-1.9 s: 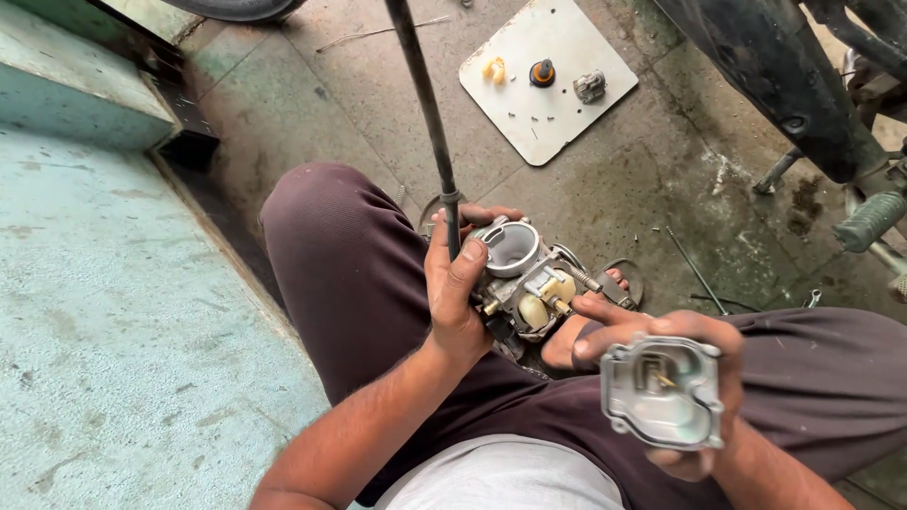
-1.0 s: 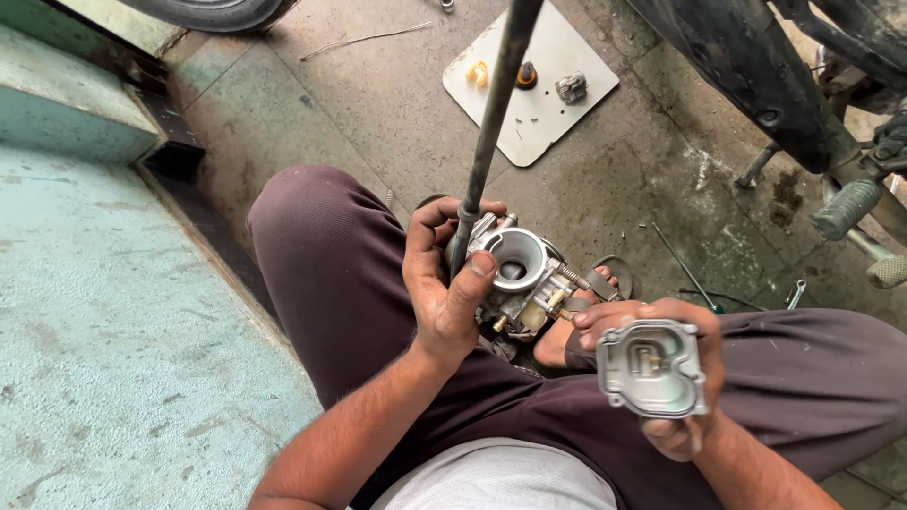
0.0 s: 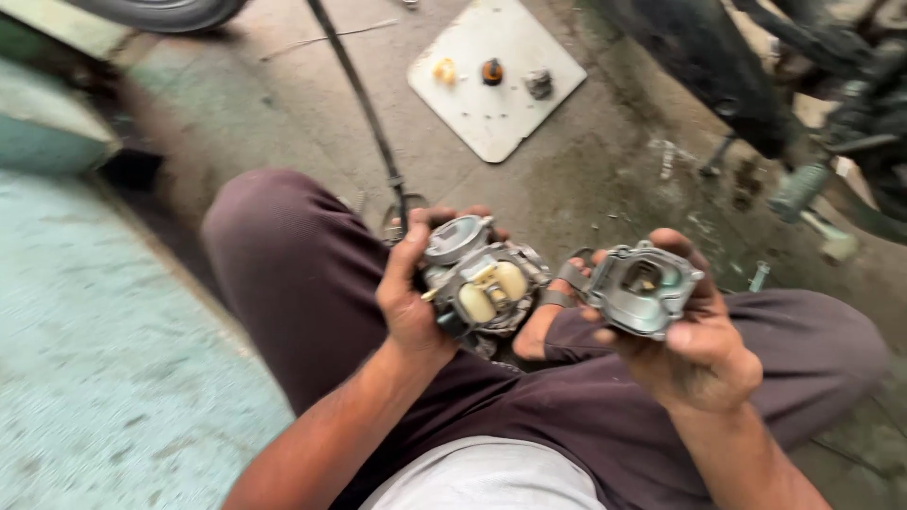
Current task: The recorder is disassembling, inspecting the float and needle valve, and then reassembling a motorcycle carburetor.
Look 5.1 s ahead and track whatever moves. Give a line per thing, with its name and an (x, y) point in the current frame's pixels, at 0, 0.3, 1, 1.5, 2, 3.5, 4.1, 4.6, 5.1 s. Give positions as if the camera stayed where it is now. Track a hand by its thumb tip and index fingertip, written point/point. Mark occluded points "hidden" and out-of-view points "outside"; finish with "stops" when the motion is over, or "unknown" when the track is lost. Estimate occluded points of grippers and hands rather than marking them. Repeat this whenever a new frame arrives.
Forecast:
carburetor body with hose: (476, 276) (490, 281) (507, 287) (501, 284) (508, 286) (527, 251) (452, 151) (455, 158) (475, 162)
metal float bowl: (645, 290) (641, 309) (591, 321) (546, 309) (542, 305) (541, 291) (435, 172) (430, 180) (451, 180)
left hand: (418, 228)/(454, 211) (435, 233)/(469, 219) (454, 238)/(480, 227) (459, 242)/(477, 229) (464, 242)/(490, 229) (534, 270)/(509, 199) (411, 133)/(415, 124) (411, 134)/(417, 135) (437, 137)/(438, 138)
right hand: (678, 332)/(664, 235) (698, 333)/(666, 260) (591, 339)/(613, 319) (557, 325)/(547, 318) (545, 356)/(576, 290) (520, 323)/(584, 248) (562, 218)/(566, 212) (638, 215)/(642, 209) (628, 221)/(635, 221)

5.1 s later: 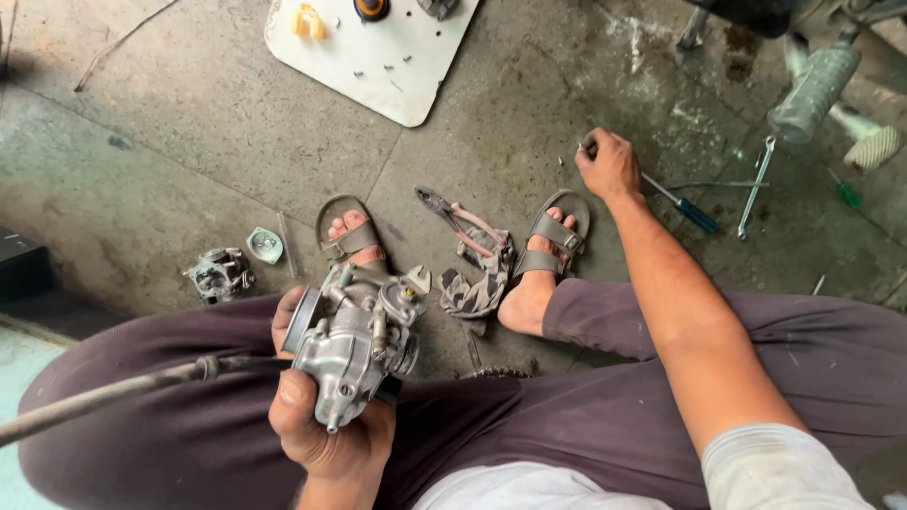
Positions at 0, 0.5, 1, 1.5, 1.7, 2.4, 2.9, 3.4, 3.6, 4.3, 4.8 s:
carburetor body with hose: (361, 326) (367, 339) (360, 340) (359, 345) (352, 347) (357, 344) (352, 365) (402, 406) (435, 406) (441, 394) (460, 400)
metal float bowl: (342, 375) (347, 390) (355, 384) (354, 394) (347, 396) (355, 383) (366, 392) (418, 422) (447, 424) (477, 421) (484, 433)
small metal screw: (560, 162) (560, 162) hidden hidden hidden hidden hidden (522, 251) (538, 300) (469, 375) (477, 409)
left hand: (290, 377)/(307, 291) (299, 393)/(318, 294) (306, 399)/(316, 297) (299, 410)/(317, 293) (294, 412)/(313, 297) (301, 405)/(304, 308) (312, 426)/(299, 320) (365, 457)/(358, 348) (401, 458)/(386, 349) (454, 446)/(406, 343) (458, 436)/(435, 344)
right hand: (580, 149)/(589, 146) (573, 180)/(574, 171) (550, 176)/(559, 168) (551, 199)/(550, 187) (553, 198)/(553, 185) (546, 159)/(548, 155) (532, 81)/(519, 91) (531, 245)/(518, 228) (561, 301)/(541, 284) (498, 388)/(479, 376) (512, 414)/(478, 419)

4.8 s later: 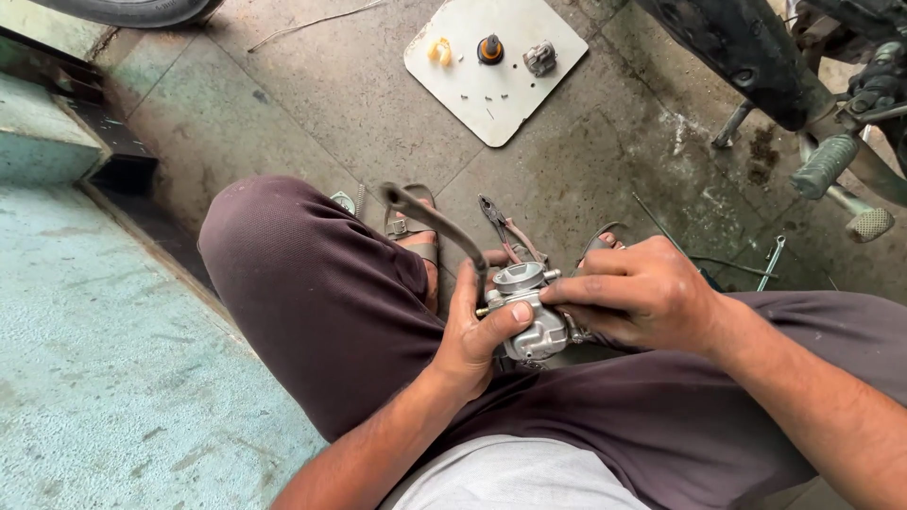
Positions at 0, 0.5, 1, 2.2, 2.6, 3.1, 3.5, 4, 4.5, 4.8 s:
carburetor body with hose: (524, 299) (535, 306) (542, 310) (547, 314) (550, 316) (552, 317) (551, 317) (552, 318) (499, 287) (503, 284)
metal float bowl: (536, 333) (543, 342) (551, 346) (554, 350) (555, 352) (558, 352) (556, 353) (559, 354) (506, 306) (517, 303)
small metal screw: (543, 297) (555, 308) hidden hidden hidden hidden hidden (574, 323) hidden hidden
left hand: (522, 313)/(510, 260) (534, 318)/(519, 262) (543, 322)/(527, 266) (547, 325)/(529, 270) (551, 327)/(532, 270) (554, 329)/(534, 271) (552, 329)/(532, 271) (552, 329)/(533, 271) (474, 289)/(462, 252) (484, 294)/(462, 251)
right hand: (571, 309)/(550, 290) (577, 318)/(563, 299) (586, 323)/(574, 301) (594, 333)/(580, 308) (600, 339)/(580, 311) (602, 341)/(581, 315) (600, 344)/(582, 317) (615, 343)/(609, 311) (628, 289)/(619, 298) (614, 326)/(598, 316)

